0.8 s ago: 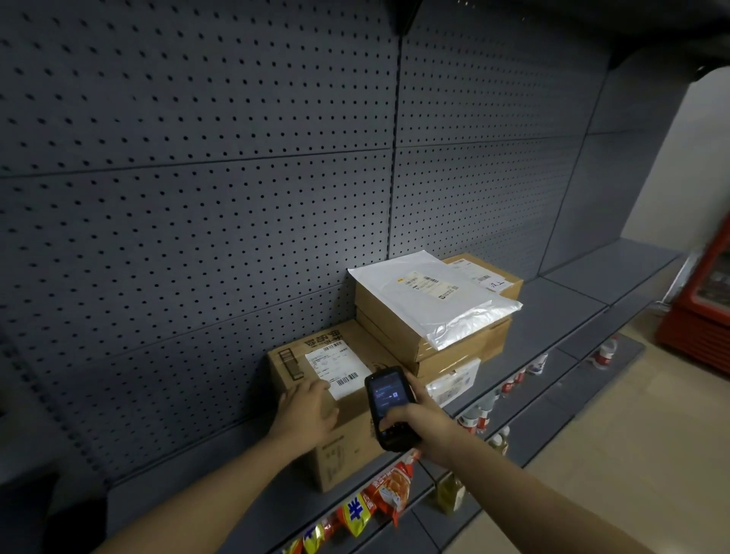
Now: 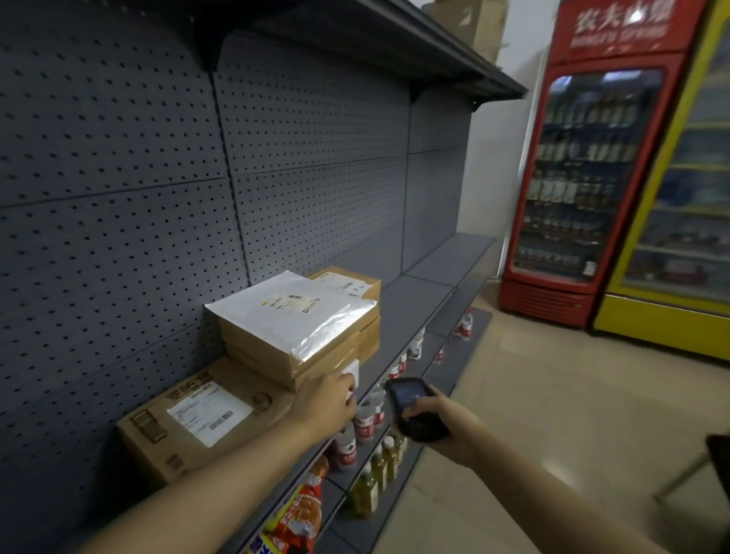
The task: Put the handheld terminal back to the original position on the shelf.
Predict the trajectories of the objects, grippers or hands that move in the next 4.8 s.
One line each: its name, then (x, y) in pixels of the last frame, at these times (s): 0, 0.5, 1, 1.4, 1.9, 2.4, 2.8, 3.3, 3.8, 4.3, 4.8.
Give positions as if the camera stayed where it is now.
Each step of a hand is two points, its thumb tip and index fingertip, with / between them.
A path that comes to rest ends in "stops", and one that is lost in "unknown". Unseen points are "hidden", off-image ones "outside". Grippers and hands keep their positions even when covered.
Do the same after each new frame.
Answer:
black handheld barcode terminal: (415, 409) (546, 383) (584, 361) (568, 302) (565, 281) (569, 245) (546, 232) (539, 222) (548, 217) (529, 213) (500, 210)
left hand: (359, 388)/(356, 381) (479, 360)/(471, 359) (520, 344)/(517, 336) (518, 297)/(516, 292) (530, 280)/(528, 281) (536, 250)/(534, 249) (523, 237)/(521, 236) (519, 226)/(518, 226) (531, 216)/(529, 217) (513, 213)/(510, 213) (484, 214)/(481, 215)
right hand: (403, 419)/(397, 394) (543, 402)/(531, 356) (576, 372)/(579, 339) (561, 311)/(565, 288) (559, 284)/(566, 270) (562, 249)/(568, 235) (542, 235)/(544, 225) (535, 224)/(538, 215) (545, 217)/(546, 213) (528, 212)/(525, 212) (503, 209)/(496, 211)

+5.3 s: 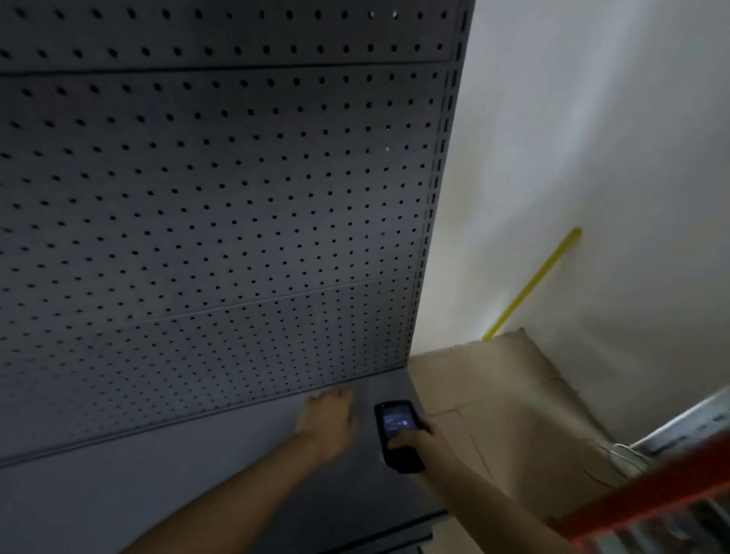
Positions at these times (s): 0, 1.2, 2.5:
left hand: (353, 409)/(347, 402) (371, 442)/(367, 425) (379, 458)/(372, 443)
right hand: (382, 445)/(393, 422) (401, 437)/(396, 440) (430, 453)/(438, 481)

